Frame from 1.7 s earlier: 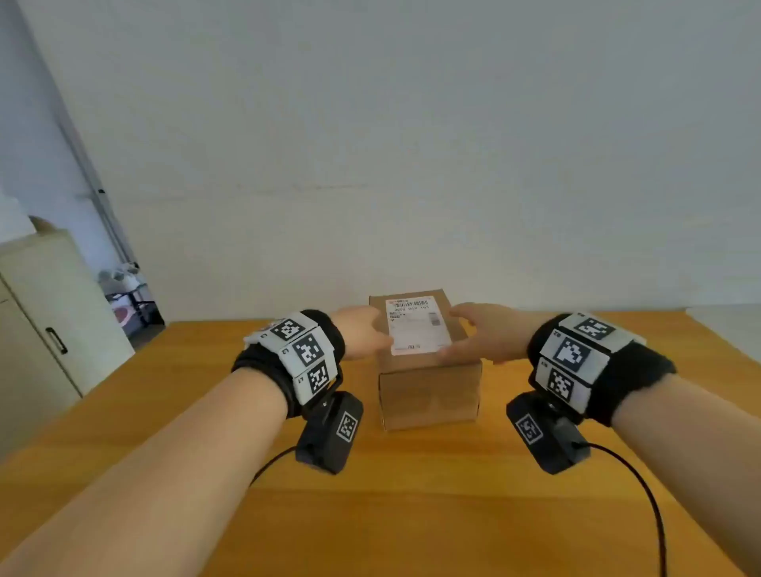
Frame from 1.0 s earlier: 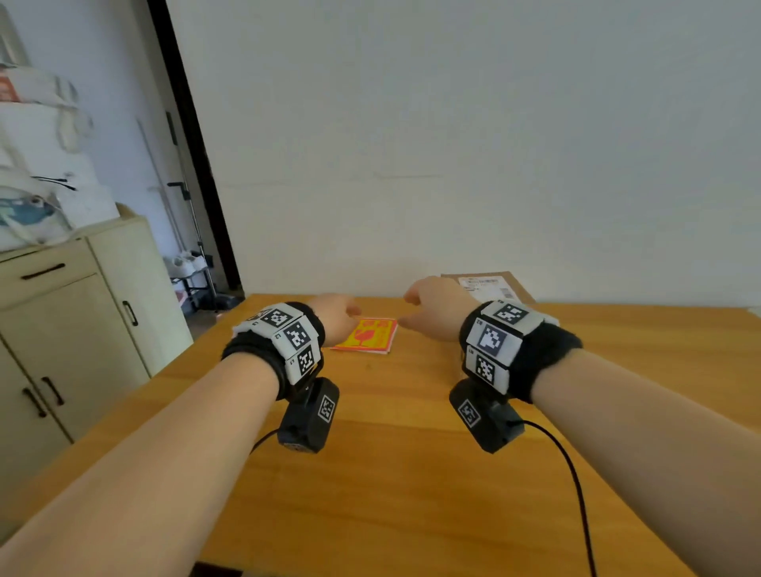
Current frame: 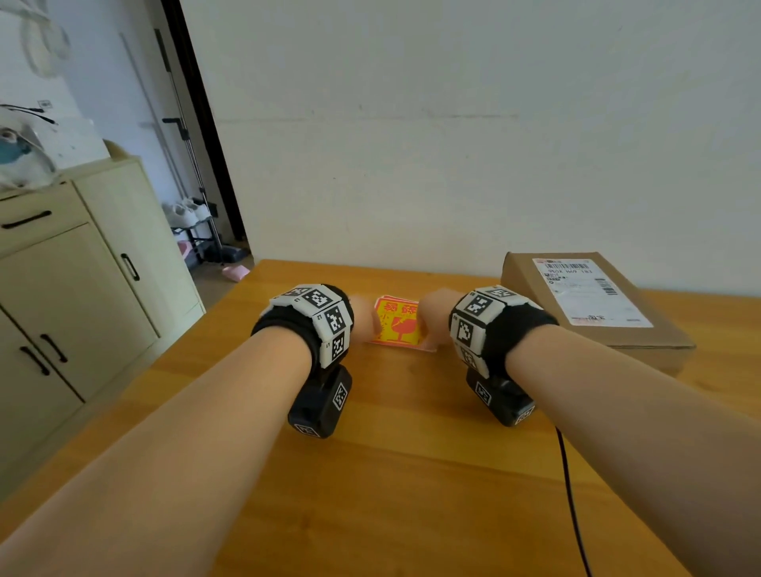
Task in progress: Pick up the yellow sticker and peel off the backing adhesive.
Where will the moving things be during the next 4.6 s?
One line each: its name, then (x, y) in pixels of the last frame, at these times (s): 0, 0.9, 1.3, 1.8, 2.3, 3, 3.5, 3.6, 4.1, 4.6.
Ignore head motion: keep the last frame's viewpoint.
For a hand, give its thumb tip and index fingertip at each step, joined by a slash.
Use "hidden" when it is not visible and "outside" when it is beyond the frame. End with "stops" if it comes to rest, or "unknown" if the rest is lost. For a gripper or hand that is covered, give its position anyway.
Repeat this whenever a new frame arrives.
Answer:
yellow fragile sticker: (400, 321) (416, 279) (518, 256) (668, 275) (700, 281) (719, 273) (704, 296) (705, 298) (683, 307) (704, 325)
left hand: (366, 327)/(361, 321) (391, 299)/(385, 286) (476, 315)/(485, 306) (641, 326)/(604, 294) (678, 334)/(660, 312) (728, 342)/(713, 305) (746, 320)/(731, 291) (744, 316)/(735, 287) (760, 304)/outside outside
right hand: (417, 351)/(423, 325) (458, 273)/(452, 273) (585, 315)/(616, 301) outside (700, 346)/(690, 329) (745, 333)/(733, 322) (758, 314)/(748, 307) outside/(750, 303) outside/(747, 284) outside/(744, 278)

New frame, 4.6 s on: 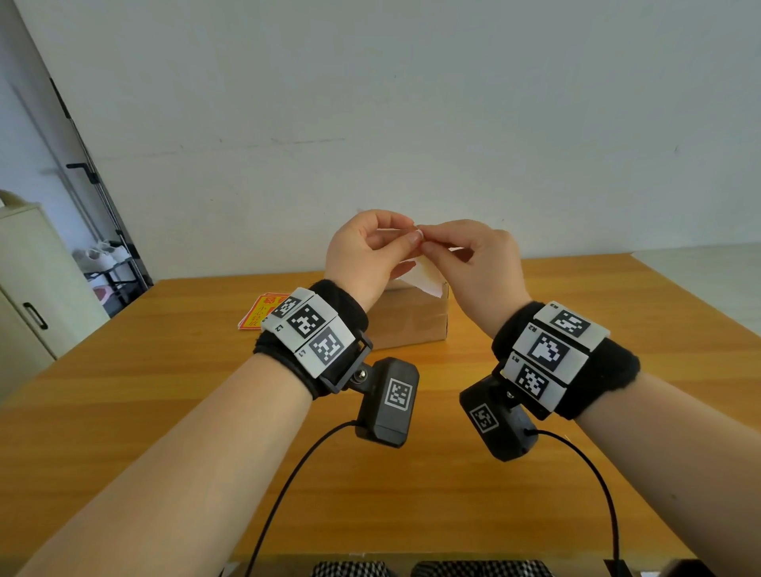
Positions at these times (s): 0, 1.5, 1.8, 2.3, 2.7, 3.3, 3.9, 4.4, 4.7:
yellow fragile sticker: (419, 262) (418, 259) (418, 259) (419, 234) (399, 232) (329, 248) (320, 251) (321, 213) (381, 198)
white backing paper: hidden hidden hidden (405, 255) (361, 248) (269, 307) (274, 356) (284, 363) (284, 363)
left hand: (419, 232)/(417, 226) (421, 233)/(415, 227) (420, 235)/(416, 230) (396, 239)/(419, 231) (321, 251)/(350, 240) (253, 335)/(257, 335) (249, 362)/(233, 351) (322, 221)/(325, 241) (372, 222)/(379, 229)
right hand: (427, 237)/(412, 225) (430, 234)/(419, 218) (429, 231)/(419, 219) (441, 220)/(423, 215) (433, 219)/(419, 210) (373, 228)/(363, 218) (352, 240)/(344, 232) (345, 237)/(337, 225) (391, 232)/(389, 213)

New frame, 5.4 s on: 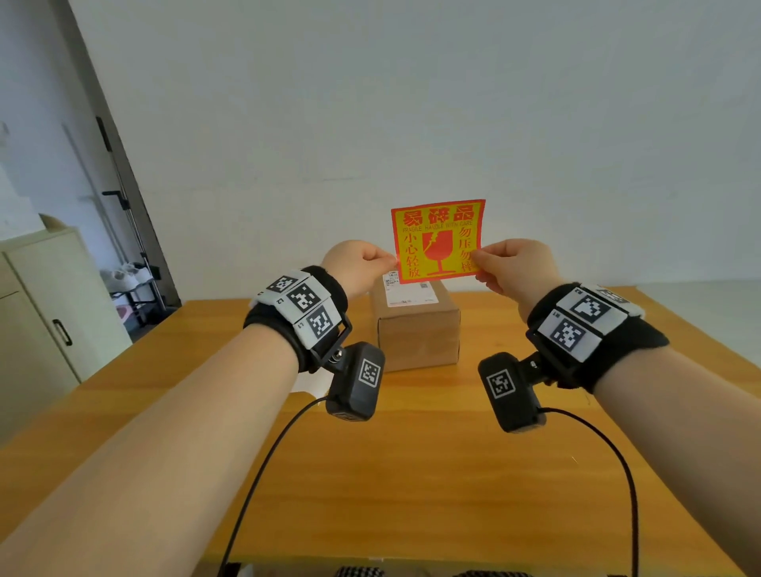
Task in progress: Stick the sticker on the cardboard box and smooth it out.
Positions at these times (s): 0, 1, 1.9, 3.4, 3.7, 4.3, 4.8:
brown cardboard box: (415, 319) (417, 301) (420, 311) (423, 300) stops
yellow fragile sticker: (438, 240) (423, 239) (429, 256) (419, 219) (418, 227) stops
left hand: (395, 253)/(395, 259) (393, 295)/(372, 277) (396, 319)/(365, 272) (396, 236)/(382, 219) (395, 239)/(385, 222) (393, 241)/(391, 233) (397, 242)/(390, 232)
right hand: (475, 251)/(470, 257) (447, 260)/(445, 262) (460, 275)/(465, 280) (445, 220)/(450, 227) (445, 224)/(451, 233) stops

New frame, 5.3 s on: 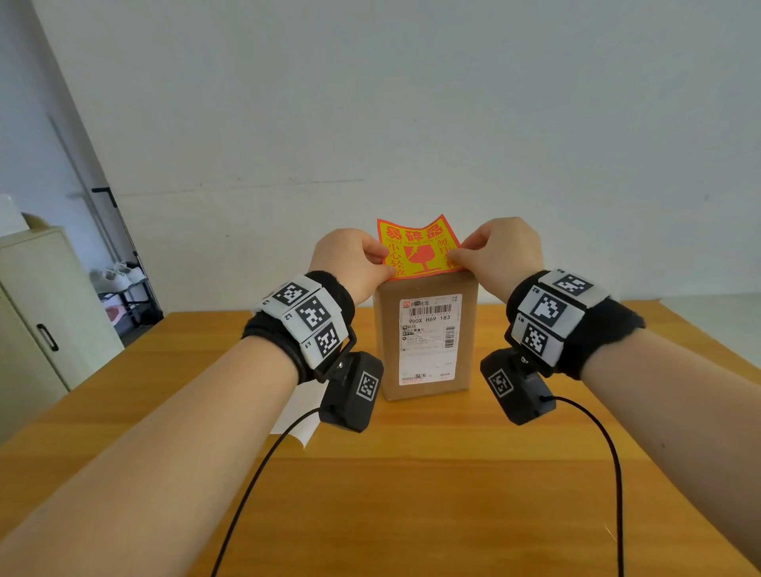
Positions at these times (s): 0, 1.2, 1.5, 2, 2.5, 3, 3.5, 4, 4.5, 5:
yellow fragile sticker: (420, 250) (418, 254) (418, 261) (428, 258) (418, 262) (419, 264) (416, 270) (415, 263) stops
left hand: (397, 263)/(389, 250) (395, 266)/(380, 255) (394, 268)/(384, 258) (394, 245)/(397, 225) (409, 254)/(399, 243) (407, 254)/(402, 251) (405, 254)/(402, 261) (400, 253)/(392, 257) (401, 252)/(391, 258) (401, 253)/(399, 251)
right hand: (451, 243)/(458, 250) (450, 251)/(457, 248) (448, 252)/(465, 243) (459, 230)/(455, 211) (431, 251)/(428, 237) (432, 253)/(430, 251) (418, 252)/(407, 255) (430, 253)/(427, 258) (413, 258)/(433, 282) (426, 257)/(429, 250)

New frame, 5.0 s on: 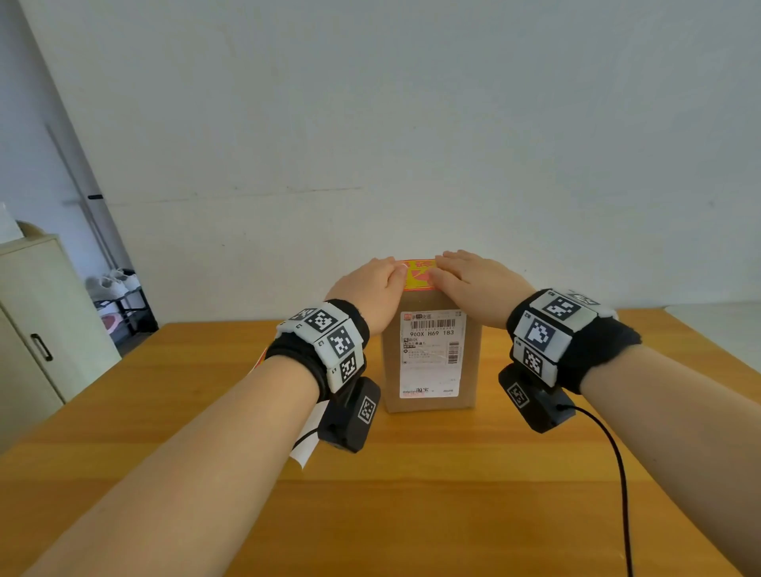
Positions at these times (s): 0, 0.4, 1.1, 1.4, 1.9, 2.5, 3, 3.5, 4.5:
brown cardboard box: (430, 343) (430, 343) (430, 343) (429, 340) (427, 338) (419, 304) (415, 288) stops
yellow fragile sticker: (419, 275) (423, 273) (423, 273) (427, 273) (422, 272) (417, 249) (413, 238) stops
left hand: (402, 265)/(400, 262) (403, 259)/(404, 262) (409, 265)/(408, 268) (411, 277)/(403, 264) (410, 275)/(404, 264) (405, 251)/(393, 243) (402, 240)/(393, 239) (401, 238)/(393, 236) (396, 233)/(381, 227)
right hand: (428, 269)/(431, 261) (441, 261)/(440, 256) (432, 272)/(437, 266) (430, 295)/(440, 266) (432, 272)/(439, 256) (420, 251)/(435, 239) (417, 240)/(432, 231) (416, 237)/(435, 227) (424, 233)/(452, 224)

